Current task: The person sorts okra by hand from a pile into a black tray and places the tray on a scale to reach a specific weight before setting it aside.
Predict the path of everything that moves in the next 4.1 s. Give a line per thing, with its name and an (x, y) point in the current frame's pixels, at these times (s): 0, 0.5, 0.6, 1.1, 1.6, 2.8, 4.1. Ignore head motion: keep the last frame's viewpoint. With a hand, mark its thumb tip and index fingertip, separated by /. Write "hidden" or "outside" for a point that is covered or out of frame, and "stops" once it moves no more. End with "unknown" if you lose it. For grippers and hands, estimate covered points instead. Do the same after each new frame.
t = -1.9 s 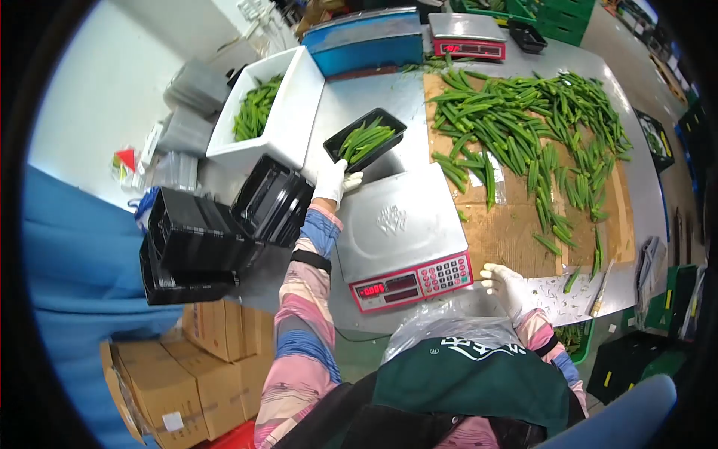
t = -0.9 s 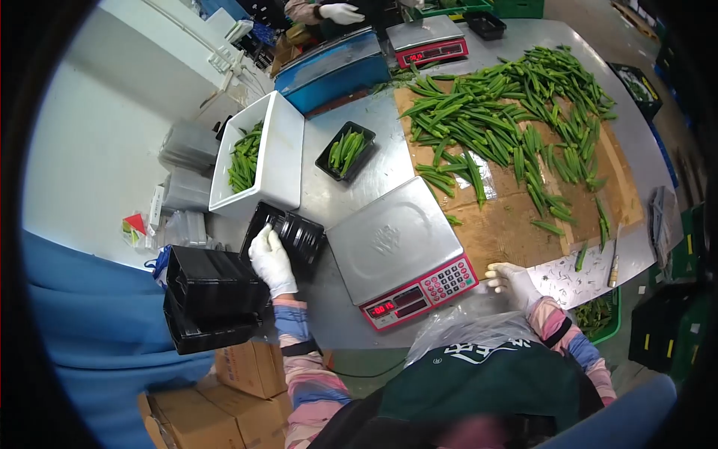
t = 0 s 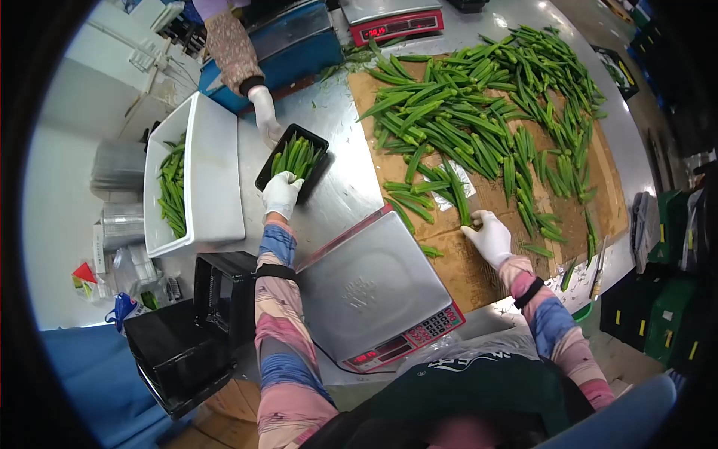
black plastic tray: (228, 292) (228, 292) (228, 292) (228, 292) (228, 292) (192, 321) (368, 299)
okra pod: (285, 168) (230, 151) (202, 163) (206, 286) hidden hidden hidden
long okra pod: (459, 196) (322, 154) (289, 177) (289, 177) hidden hidden hidden
left hand: (301, 181)/(292, 179) (237, 152)/(236, 156) (209, 162)/(210, 164) (220, 290)/(217, 282) (316, 333)/(299, 312) (220, 355)/(216, 347) (559, 100)/(546, 70)
right hand: (465, 227)/(474, 218) (360, 165)/(363, 132) (356, 171)/(354, 137) (500, 280)/(499, 270) (535, 303)/(531, 299) (561, 313)/(560, 308) (629, 136)/(630, 132)

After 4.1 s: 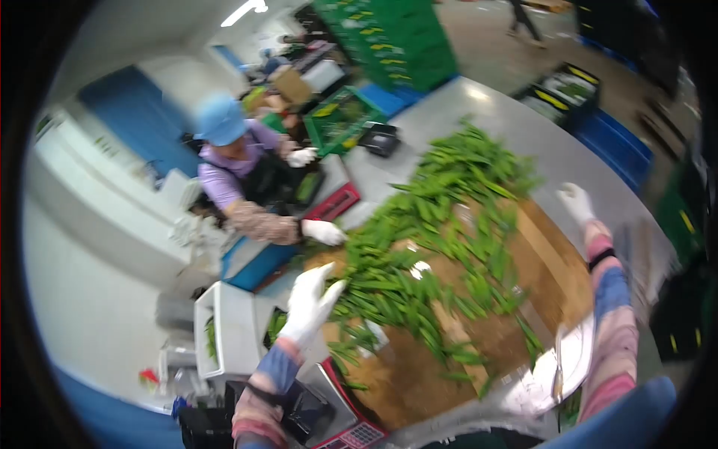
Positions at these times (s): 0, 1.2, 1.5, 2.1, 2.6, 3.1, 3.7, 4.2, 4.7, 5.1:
heap of okra pods: (471, 168) (438, 206) (428, 275) (421, 388) (402, 443) (402, 443) (402, 443) (402, 443) hidden hidden
bunch of okra pods: hidden hidden hidden hidden hidden hidden hidden hidden (403, 411) (395, 389)
handful of okra pods: hidden hidden hidden hidden hidden hidden hidden (479, 393) (480, 407) (453, 411)
left hand: (341, 286)/(329, 267) (439, 241)/(432, 218) (427, 292)/(422, 252) (421, 400)/(429, 377) (425, 443)/(428, 423) (416, 442)/(415, 429) (417, 437)/(413, 422) (428, 419)/(413, 402) (410, 425)/(417, 408) (405, 390)/(401, 390)
right hand: (557, 193)/(561, 184) (444, 221)/(439, 199) (444, 298)/(430, 270) (459, 399)/(446, 381) (477, 425)/(465, 407) (432, 371)/(442, 352) (506, 399)/(515, 383) (475, 398)/(488, 390) (478, 410)/(476, 403) (445, 419)/(458, 408)

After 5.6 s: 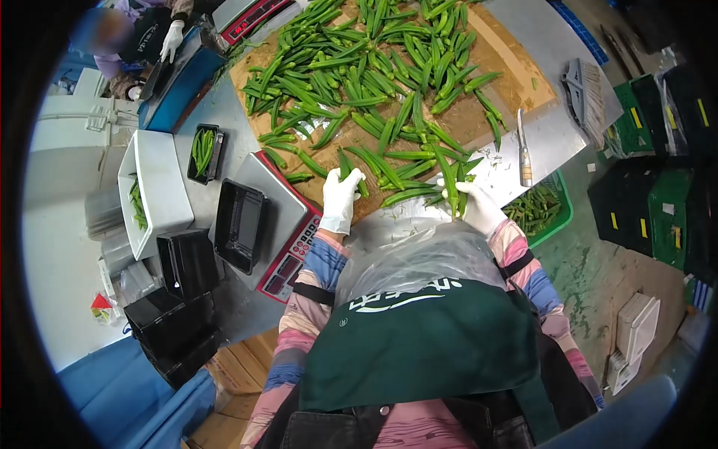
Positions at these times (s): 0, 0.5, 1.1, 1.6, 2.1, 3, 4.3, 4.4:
bunch of okra pods: (349, 172) (364, 159) (385, 187) (410, 203) (400, 164) (420, 196) (394, 190) (392, 193)
handful of okra pods: (452, 184) (468, 134) (458, 194) (446, 203) (485, 120) (465, 130) (435, 186) (446, 179)
left hand: (360, 170)/(354, 171) (387, 179)/(388, 167) (383, 198)/(379, 180) (406, 211)/(404, 194) (401, 172)/(395, 155) (412, 198)/(417, 186) (403, 192)/(406, 174) (400, 189)/(406, 172)
right hand: (457, 184)/(443, 182) (460, 143)/(465, 134) (468, 200)/(464, 185) (461, 202)/(453, 191) (497, 129)/(497, 121) (475, 144)/(479, 129) (427, 198)/(422, 174) (440, 191)/(435, 165)

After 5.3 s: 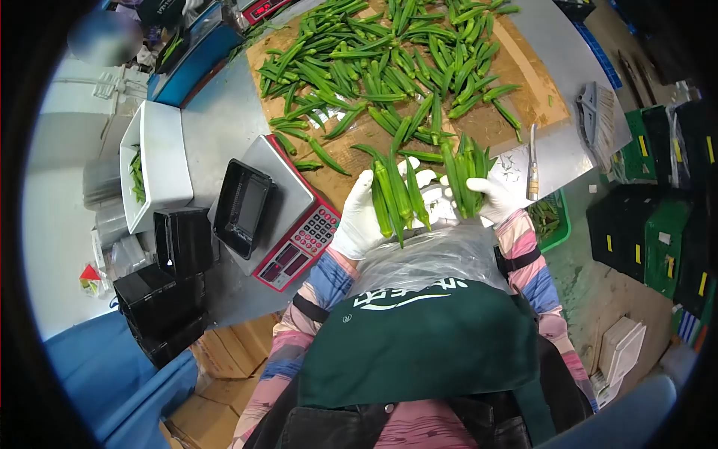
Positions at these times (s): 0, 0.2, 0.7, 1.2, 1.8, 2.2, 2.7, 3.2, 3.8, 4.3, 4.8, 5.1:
black plastic tray: (243, 208) (243, 208) (243, 208) (243, 208) (243, 208) (243, 208) (246, 198) (279, 191) (281, 191) (217, 149) (210, 139) (210, 139)
bunch of okra pods: (395, 196) (388, 195) (415, 193) (295, 190) (237, 210) (237, 210) (240, 201) (275, 192) (275, 194) (214, 151) (208, 139) (208, 139)
handful of okra pods: (466, 176) (463, 175) (440, 187) hidden hidden hidden hidden hidden hidden hidden hidden hidden
curved okra pod: (367, 149) (367, 149) (367, 149) (367, 149) (367, 149) (367, 149) (367, 149) (376, 156) (282, 208) hidden hidden hidden
left hand: (368, 168)/(415, 162) (361, 166)/(408, 161) (385, 174)/(412, 164) (258, 185)/(274, 173) (181, 227)/(189, 213) (195, 262)/(202, 253) (232, 232)/(233, 229) (253, 225)/(256, 219) (253, 228)/(257, 223) (206, 178)/(208, 173) (153, 226)/(148, 223) (174, 252)/(176, 251)
right hand: (468, 179)/(449, 169) (461, 180)/(444, 169) (436, 184)/(426, 175) (296, 176)/(289, 181) (381, 171)/(367, 177) (401, 222)/(399, 220) (404, 218)/(403, 222) (388, 172)/(399, 164) (324, 203)/(321, 185) (393, 208)/(392, 200) (396, 210)/(395, 202) (387, 215)/(389, 205)

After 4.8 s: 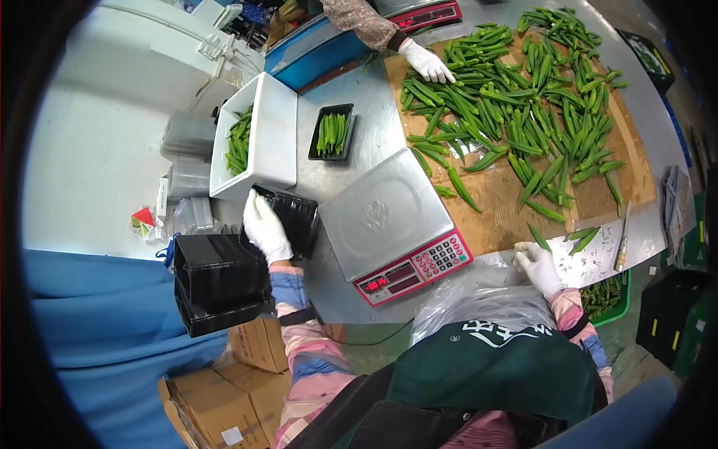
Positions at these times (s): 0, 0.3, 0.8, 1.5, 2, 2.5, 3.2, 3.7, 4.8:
black plastic tray: (285, 221) (282, 222) (305, 193) (349, 219) stops
bunch of okra pods: hidden hidden hidden (533, 188) (561, 216) (513, 181) (585, 181) (570, 207) (533, 177)
handful of okra pods: hidden hidden (543, 241) (577, 238) (579, 237) (590, 194) (639, 252) (633, 229) (621, 191)
left hand: (261, 198)/(254, 193) (268, 232)/(269, 232) (311, 226)/(307, 221) (527, 190)/(526, 177) (549, 218)/(557, 209) (522, 186)/(519, 180) (586, 198)/(577, 191) (575, 216)/(567, 208) (523, 175)/(536, 168)
right hand: (518, 256)/(516, 248) (512, 259)/(512, 250) (542, 253)/(548, 243) (587, 251)/(585, 240) (581, 247)/(585, 236) (586, 201)/(583, 193) (636, 249)/(634, 245) (626, 228)/(631, 221) (623, 199)/(624, 187)

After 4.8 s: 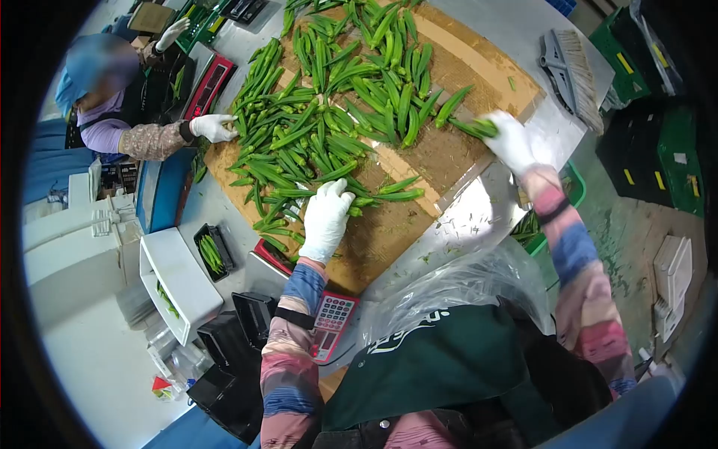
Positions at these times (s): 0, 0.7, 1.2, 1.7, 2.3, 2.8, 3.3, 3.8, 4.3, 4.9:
bunch of okra pods: (355, 204) (373, 203) (423, 199) (352, 177) (359, 221) (365, 255) (369, 255) (250, 310) (256, 331) (256, 331)
handful of okra pods: (477, 128) (459, 130) (416, 120) (466, 126) (437, 159) (423, 217) (378, 252) hidden hidden hidden
left hand: (343, 210)/(350, 195) (364, 202)/(368, 179) (405, 203)/(408, 184) (344, 182)/(335, 168) (361, 225)/(360, 202) (367, 270)/(365, 239) (347, 282)/(353, 261) (232, 338)/(232, 320) (226, 367)/(227, 352) (254, 365)/(245, 357)
right hand: (485, 135)/(479, 121) (470, 144)/(472, 124) (432, 110)/(425, 105) (464, 142)/(461, 130) (436, 171)/(427, 163) (422, 235)/(417, 216) (369, 271)/(375, 235) (241, 334)/(257, 299) (338, 283)/(335, 283) (438, 223)/(436, 219)

